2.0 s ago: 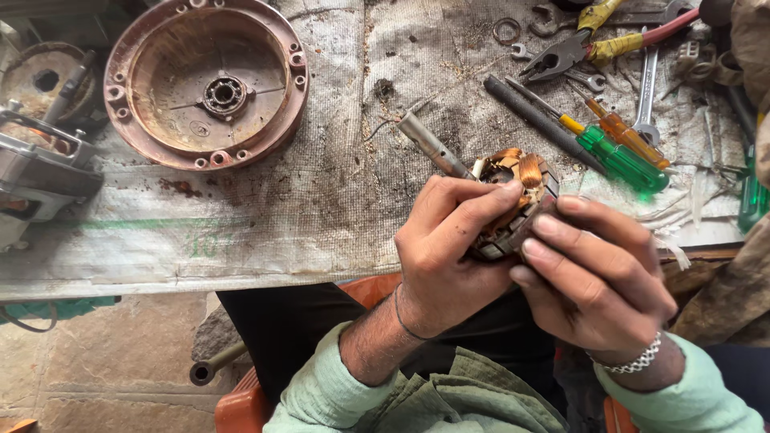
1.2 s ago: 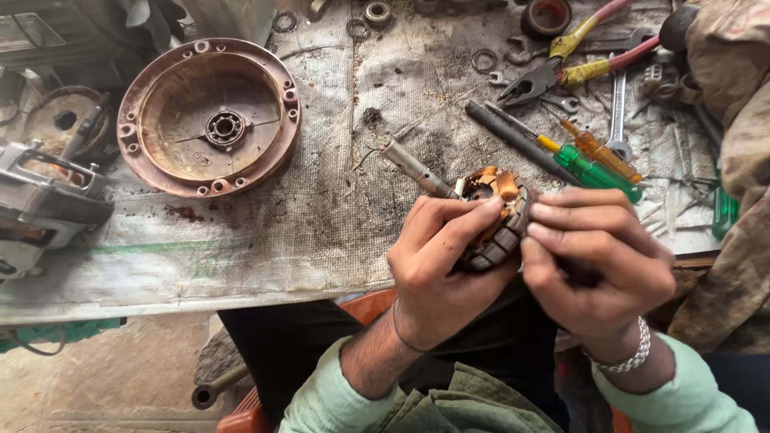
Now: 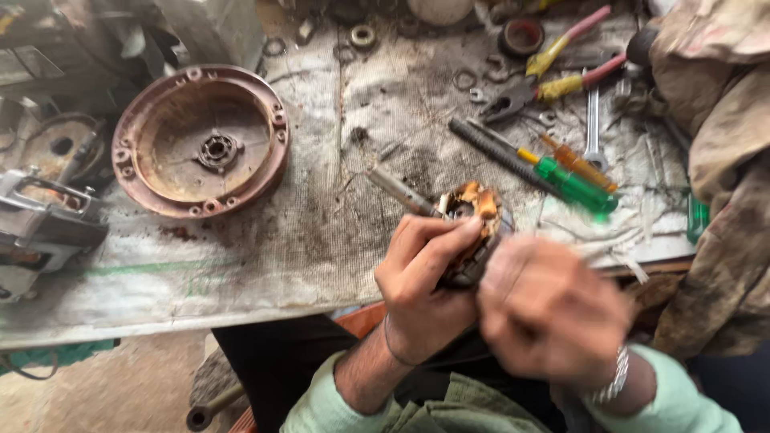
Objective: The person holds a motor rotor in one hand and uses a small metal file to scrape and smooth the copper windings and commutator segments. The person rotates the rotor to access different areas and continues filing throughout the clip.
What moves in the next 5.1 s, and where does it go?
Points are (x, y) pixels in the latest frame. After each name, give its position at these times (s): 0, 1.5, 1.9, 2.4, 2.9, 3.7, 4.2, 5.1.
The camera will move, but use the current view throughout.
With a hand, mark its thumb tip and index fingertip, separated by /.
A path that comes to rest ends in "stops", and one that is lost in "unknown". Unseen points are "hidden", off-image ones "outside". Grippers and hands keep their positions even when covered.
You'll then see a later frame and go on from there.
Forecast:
motor rotor with copper windings and shaft: (472, 229) (457, 230) (461, 226) (448, 223) (450, 223) (450, 224) (447, 221) (445, 218)
folded piece of brown sandpaper: hidden hidden (473, 256) (503, 258) hidden hidden (485, 220) (478, 214)
left hand: (482, 255)/(476, 217) (476, 266)/(459, 224) (476, 256)/(460, 216) (473, 250)/(448, 204) (462, 247)/(449, 194) (469, 255)/(453, 206) (469, 251)/(452, 204) (455, 243)/(449, 199)
right hand: (501, 262)/(510, 254) (479, 283)/(489, 275) (492, 258)/(501, 253) (486, 247)/(488, 226) (486, 264)/(481, 259) (500, 253)/(493, 262) (486, 262)/(479, 263) (464, 265)/(460, 268)

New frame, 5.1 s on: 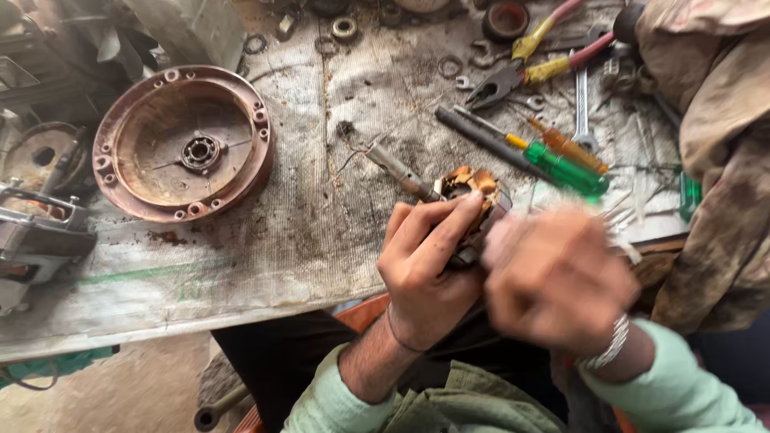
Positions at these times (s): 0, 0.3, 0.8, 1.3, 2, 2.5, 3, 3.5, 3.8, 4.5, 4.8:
motor rotor with copper windings and shaft: (469, 212) (468, 211) (466, 217) (453, 218) (428, 220) (437, 219) (442, 218) (443, 221) stops
folded piece of brown sandpaper: (506, 205) (503, 203) (514, 213) (524, 222) (454, 203) (457, 230) (461, 239) (476, 213) (477, 207) (481, 209) (475, 216)
left hand: (480, 236)/(474, 192) (494, 239)/(478, 195) (492, 242)/(475, 201) (476, 239)/(453, 198) (455, 240)/(432, 192) (460, 245)/(445, 193) (462, 248)/(448, 194) (464, 243)/(452, 196) (466, 241)/(454, 197) (468, 244)/(455, 197) (470, 248)/(458, 201)
right hand: (493, 260)/(491, 263) (508, 249)/(499, 248) (519, 241)/(511, 238) (520, 213)/(505, 198) (462, 247)/(460, 223) (461, 251)/(467, 241) (467, 256)/(474, 250) (485, 230)/(487, 222) (491, 226)/(487, 218) (488, 227)/(488, 220) (486, 240)/(488, 232)

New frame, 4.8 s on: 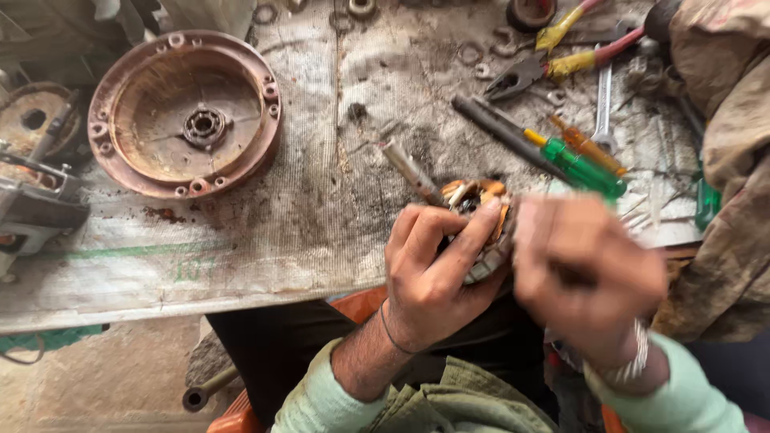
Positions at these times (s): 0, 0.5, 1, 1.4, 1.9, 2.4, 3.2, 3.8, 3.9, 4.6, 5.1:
motor rotor with copper windings and shaft: (476, 226) (478, 228) (480, 227) (476, 228) (476, 232) (477, 231) (474, 235) (472, 236) (471, 237) (471, 238) (464, 237)
folded piece of brown sandpaper: (513, 219) (518, 211) (520, 208) (511, 229) (512, 236) (513, 230) (571, 186) (564, 188) (565, 190) (576, 195) (532, 227)
left hand: (500, 252)/(497, 202) (497, 251)/(496, 202) (499, 249)/(499, 203) (500, 253)/(497, 205) (500, 253)/(496, 207) (499, 262)/(499, 209) (507, 252)/(489, 209) (504, 254)/(485, 209) (504, 254)/(484, 210) (502, 255)/(480, 211) (497, 255)/(473, 209)
right hand: (522, 247)/(527, 238) (529, 235)/(532, 227) (533, 239)/(536, 231) (522, 248)/(528, 240) (519, 248)/(525, 239) (516, 250)/(527, 250) (622, 162)/(594, 157) (561, 191)/(581, 177) (566, 195)/(586, 172) (567, 200)/(602, 164) (524, 234)/(537, 221)

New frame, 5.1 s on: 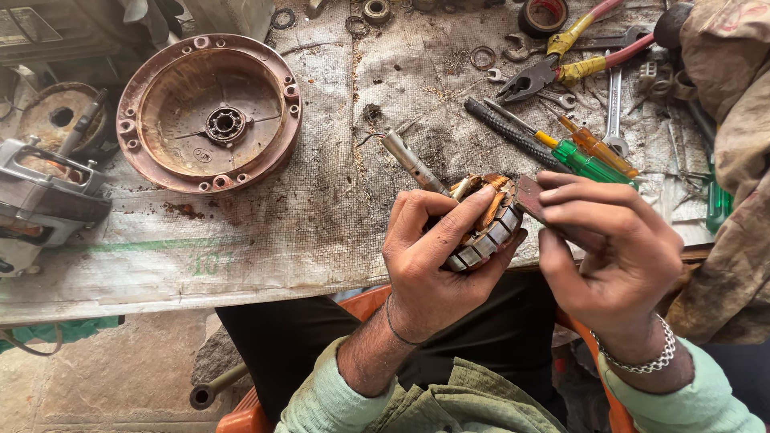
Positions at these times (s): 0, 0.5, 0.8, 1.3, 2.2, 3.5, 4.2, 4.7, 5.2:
folded piece of brown sandpaper: (549, 209) (545, 214) (546, 217) (544, 205) (551, 220) (545, 207) (542, 207) (533, 226) (521, 250)
left hand: (513, 240)/(491, 191) (512, 242)/(495, 194) (506, 245)/(498, 195) (512, 243)/(498, 196) (514, 246)/(502, 200) (508, 248)/(500, 200) (510, 246)/(506, 197) (514, 244)/(513, 198) (508, 256)/(507, 200)
right hand: (541, 218)/(554, 202) (536, 228)/(540, 206) (533, 228)/(549, 199) (541, 223)/(549, 218) (544, 230)/(545, 209) (539, 228)/(536, 212) (542, 230)/(538, 204) (543, 222)/(541, 206) (536, 245)/(533, 230)

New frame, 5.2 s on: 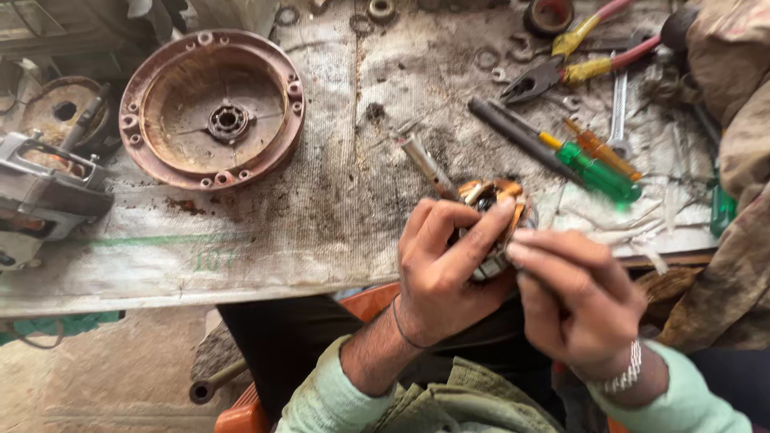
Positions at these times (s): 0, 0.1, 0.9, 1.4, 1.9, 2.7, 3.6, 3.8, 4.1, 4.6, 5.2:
folded piece of brown sandpaper: (522, 250) (535, 225) (514, 259) (514, 268) (500, 269) (503, 268) (531, 222) (539, 261) (533, 246) (525, 241) (476, 273)
left hand: (509, 256)/(509, 201) (510, 255)/(510, 204) (511, 257)/(510, 205) (508, 262)/(510, 204) (513, 264)/(507, 203) (505, 253)/(508, 199) (501, 248)/(489, 201) (507, 244)/(498, 193) (503, 250)/(499, 196) (493, 252)/(494, 194) (489, 245)/(492, 191)
right hand: (537, 246)/(533, 231) (541, 238)/(541, 222) (530, 248)/(529, 230) (532, 246)/(529, 233) (512, 254)/(515, 243) (510, 257)/(515, 244) (524, 223)/(524, 201) (528, 243)/(531, 222) (524, 250)/(526, 230) (515, 257)/(516, 240) (500, 269)/(505, 261)

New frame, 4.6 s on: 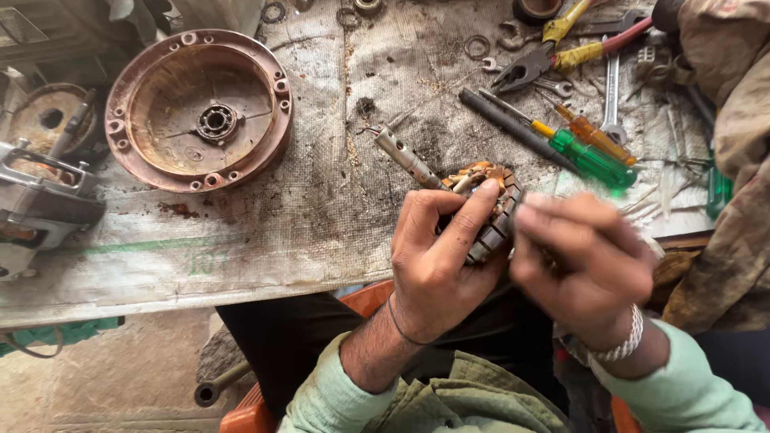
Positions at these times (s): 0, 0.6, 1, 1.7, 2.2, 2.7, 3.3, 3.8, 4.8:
folded piece of brown sandpaper: (525, 229) (476, 263) (513, 225) (535, 189) (529, 195) (507, 227) (479, 258) (497, 237) (485, 261)
left hand: (493, 242)/(491, 182) (488, 234)/(489, 179) (495, 238)/(492, 183) (501, 231)/(491, 189) (504, 230)/(494, 185) (497, 231)/(488, 183) (491, 236)/(483, 182) (491, 233)/(486, 181) (498, 240)/(488, 185)
right hand: (515, 246)/(515, 228) (501, 258)/(505, 250) (510, 225)/(516, 213) (535, 206)/(527, 190) (534, 214)/(531, 197) (513, 227)/(516, 215) (490, 260)/(494, 248) (504, 246)/(506, 233) (497, 255)/(502, 243)

